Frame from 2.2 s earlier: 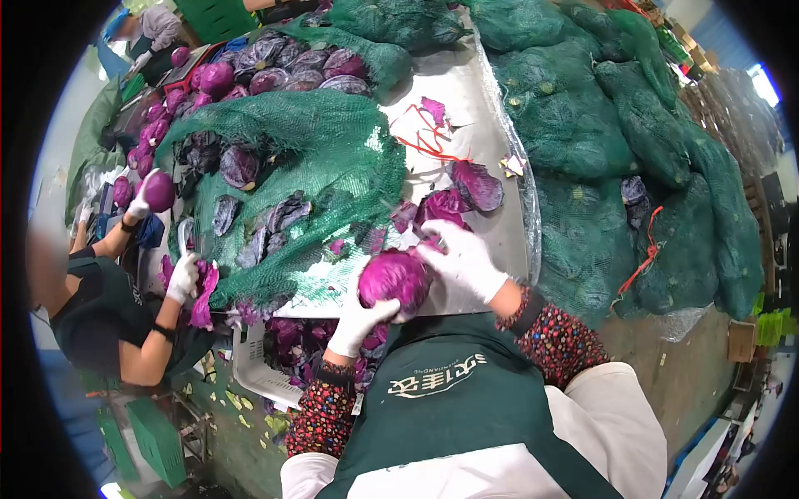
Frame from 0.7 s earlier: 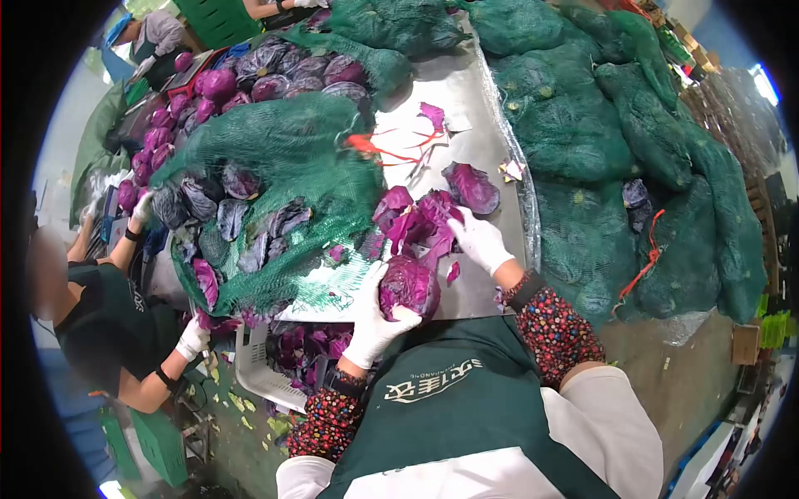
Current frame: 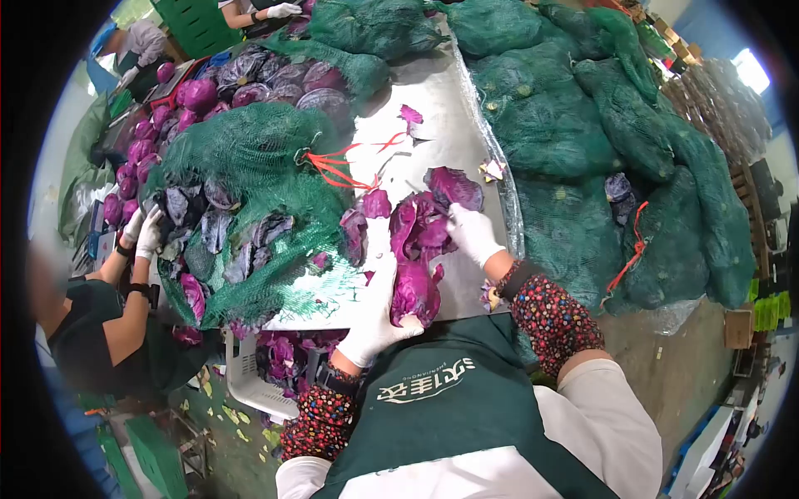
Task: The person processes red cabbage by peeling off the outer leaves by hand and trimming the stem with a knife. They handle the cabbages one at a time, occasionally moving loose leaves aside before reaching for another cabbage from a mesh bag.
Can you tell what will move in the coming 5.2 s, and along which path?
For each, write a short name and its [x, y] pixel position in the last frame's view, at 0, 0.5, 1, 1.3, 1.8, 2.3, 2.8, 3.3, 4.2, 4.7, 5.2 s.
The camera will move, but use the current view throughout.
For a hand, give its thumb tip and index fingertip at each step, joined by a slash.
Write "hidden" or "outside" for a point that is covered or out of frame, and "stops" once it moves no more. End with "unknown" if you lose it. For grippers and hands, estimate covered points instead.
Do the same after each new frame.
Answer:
red cabbage head: [413, 293] [407, 278] [410, 278] [413, 275] [416, 278] [397, 293] [386, 273] [393, 272] [394, 274] [405, 281] [375, 298]
curved knife: [438, 207] [410, 276] [412, 281] [422, 259] [415, 250] [410, 245] [406, 241] [401, 237] [408, 259] [410, 246] [440, 210]
left hand: [422, 326]/[392, 256] [422, 302]/[392, 254] [430, 305]/[393, 256] [433, 299]/[391, 254] [434, 305]/[398, 255] [406, 321]/[376, 265] [399, 299]/[360, 244] [406, 295]/[369, 247] [407, 292]/[370, 247] [414, 304]/[388, 254] [384, 329]/[353, 281]
right hand: [444, 223]/[450, 215] [434, 294]/[419, 277] [428, 292]/[428, 256] [436, 276]/[432, 255] [428, 278]/[441, 255] [455, 236]/[460, 225] [405, 276]/[410, 247] [419, 247]/[409, 244] [405, 278]/[427, 250] [423, 282]/[429, 274] [433, 241]/[446, 229]

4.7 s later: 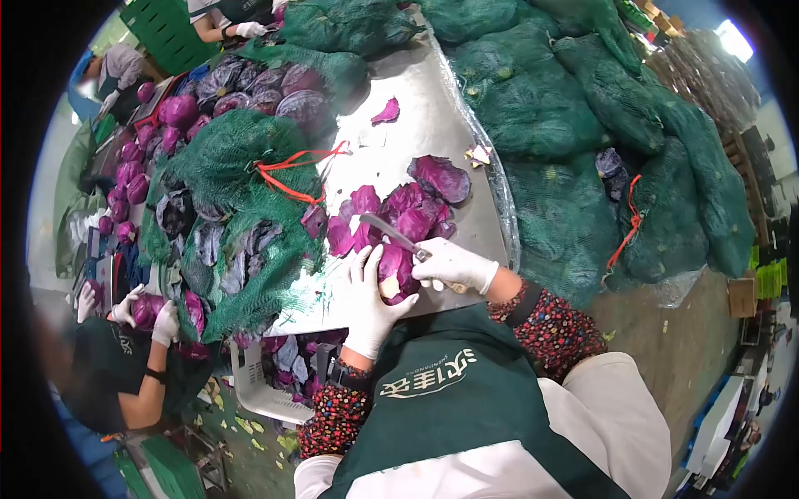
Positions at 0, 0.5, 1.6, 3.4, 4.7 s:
red cabbage head: [398, 274] [369, 294] [345, 278] [347, 308] [341, 284]
curved knife: [399, 238] [428, 200] [377, 250] [393, 166] [352, 348]
left hand: [409, 297]/[378, 249] [381, 324]/[346, 279] [352, 287]/[313, 265] [321, 313]/[347, 286] [324, 303]/[337, 271]
right hand: [416, 274]/[422, 265] [424, 232]/[436, 219] [378, 297]/[393, 242] [406, 201]/[410, 169] [383, 343]/[386, 332]

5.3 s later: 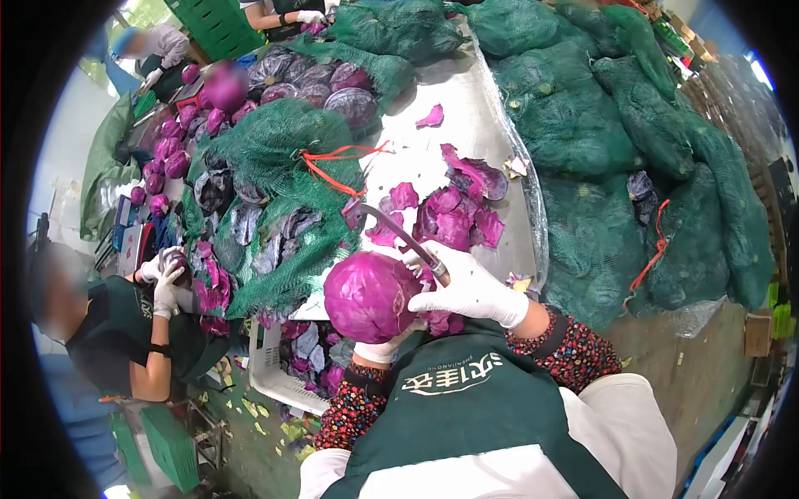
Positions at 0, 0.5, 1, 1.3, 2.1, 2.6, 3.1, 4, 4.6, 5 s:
red cabbage head: [371, 297] [375, 300] [369, 281] [396, 268] [428, 254] [423, 241] [411, 277] [427, 264] [417, 285] [423, 266]
curved knife: [409, 242] [445, 229] [432, 234] [426, 236] [430, 254] [422, 226] [450, 205] hidden hidden hidden
left hand: [407, 311]/[405, 275] [425, 305]/[417, 277] [385, 297]/[370, 263] [408, 282]/[370, 244] [443, 280]/[405, 231] [448, 254]/[408, 229] [424, 302]/[389, 256] [440, 290]/[400, 236] [427, 315]/[393, 258] [435, 290]/[408, 240]
right hand: [411, 306]/[407, 259] [436, 282]/[436, 279] [454, 239]/[457, 219] [421, 266]/[423, 255] [448, 272]/[454, 233] [445, 242]/[439, 223] [458, 214]/[464, 209] [438, 259]/[443, 224] [450, 244]/[456, 213] [434, 280]/[430, 255]

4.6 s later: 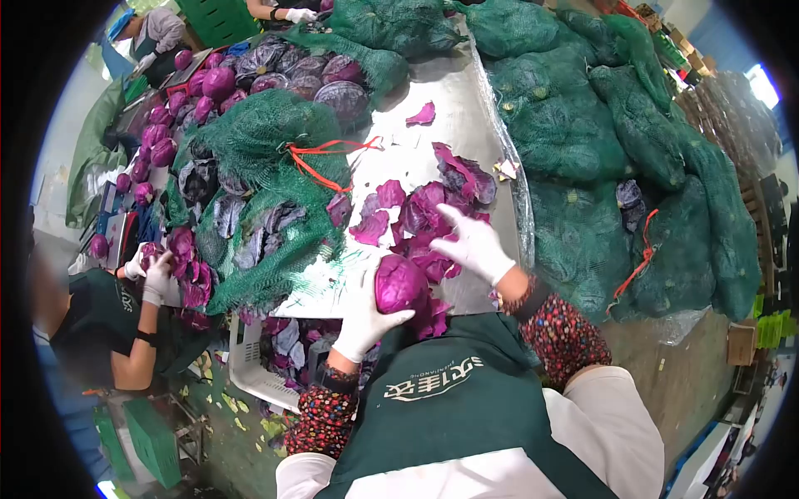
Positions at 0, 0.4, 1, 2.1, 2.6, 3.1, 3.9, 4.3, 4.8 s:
red cabbage head: [401, 286] [407, 267] [398, 298] [357, 285] [354, 311] [366, 292] [371, 297] [361, 289] [393, 269]
curved knife: hidden hidden [453, 211] [419, 230] [408, 223] [423, 234] [396, 270] [375, 250] [406, 272]
left hand: [410, 317]/[377, 257] [419, 292]/[393, 240] [407, 329]/[374, 272] [361, 304]/[323, 268] [342, 289]/[380, 278] [328, 291]/[361, 275] [393, 313]/[369, 279] [373, 306]/[329, 274] [412, 281]/[368, 236]
right hand: [436, 245]/[444, 215] [419, 281]/[415, 256] [457, 233]/[462, 232] [420, 271]/[424, 273] [408, 276]/[401, 247] [410, 280]/[410, 280] [385, 297]/[379, 252] [383, 267]/[387, 279] [435, 282]/[436, 269]

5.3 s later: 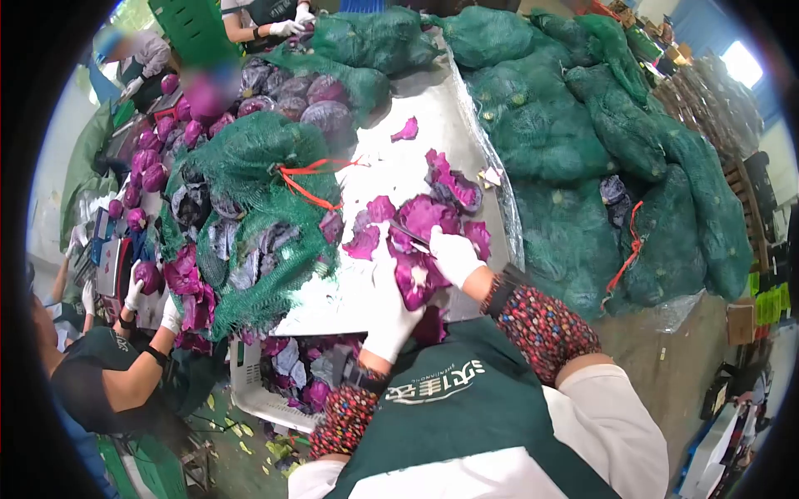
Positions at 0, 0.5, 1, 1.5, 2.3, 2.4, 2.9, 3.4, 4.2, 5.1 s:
red cabbage head: [413, 279] [394, 289] [411, 276] [367, 298] [384, 292] [394, 299] [391, 296] [359, 314] stops
curved knife: [413, 236] [387, 276] [415, 240] [403, 247] [380, 260] [389, 247] [383, 263] [389, 244] hidden [382, 266]
left hand: [416, 303]/[383, 259] [410, 306]/[371, 267] [423, 298]/[383, 264] [386, 317]/[341, 289] [404, 319]/[364, 274] [406, 327]/[368, 278] [401, 327]/[372, 271] [379, 344]/[334, 297] [369, 336]/[321, 307] [338, 324]/[371, 301]
right hand: [435, 246]/[438, 235] [411, 299]/[401, 277] [426, 260]/[423, 251] [404, 245]/[401, 219] [400, 275]/[394, 261] [406, 262]/[399, 250] [392, 283]/[396, 270] [393, 267]/[404, 244] [399, 292]/[399, 286] [394, 301]/[398, 296]

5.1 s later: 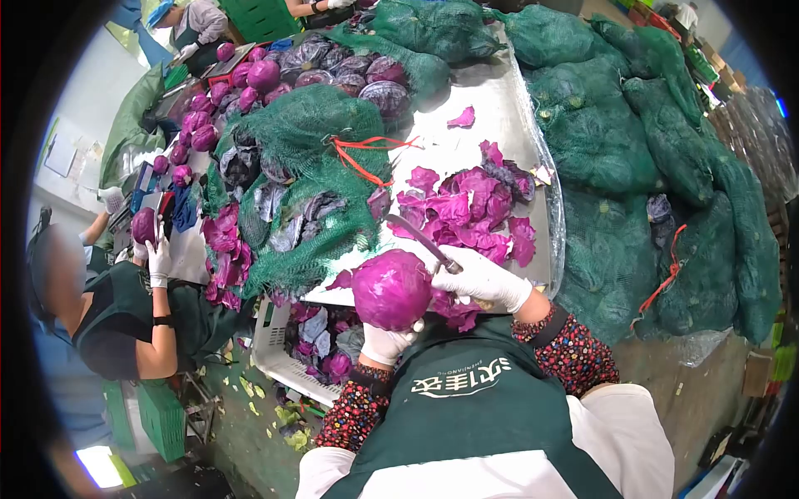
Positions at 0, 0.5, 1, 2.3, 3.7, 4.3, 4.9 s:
red cabbage head: [392, 289] [397, 281] [400, 279] [426, 266] [417, 281] [419, 284] [413, 297]
curved knife: [424, 243] [415, 247] [414, 246] [428, 252] [460, 238] [412, 240] [417, 244]
left hand: [372, 296]/[407, 279] [371, 288]/[411, 273] [416, 300]/[375, 254] [443, 286]/[401, 239] [427, 310]/[396, 250] [430, 310]/[403, 263] [425, 322]/[400, 275]
right hand: [432, 280]/[436, 276] [422, 275]/[414, 231] [421, 264]/[422, 258] [447, 278]/[439, 257] [468, 263]/[470, 243] [422, 253]/[426, 243] [418, 274]/[418, 243]

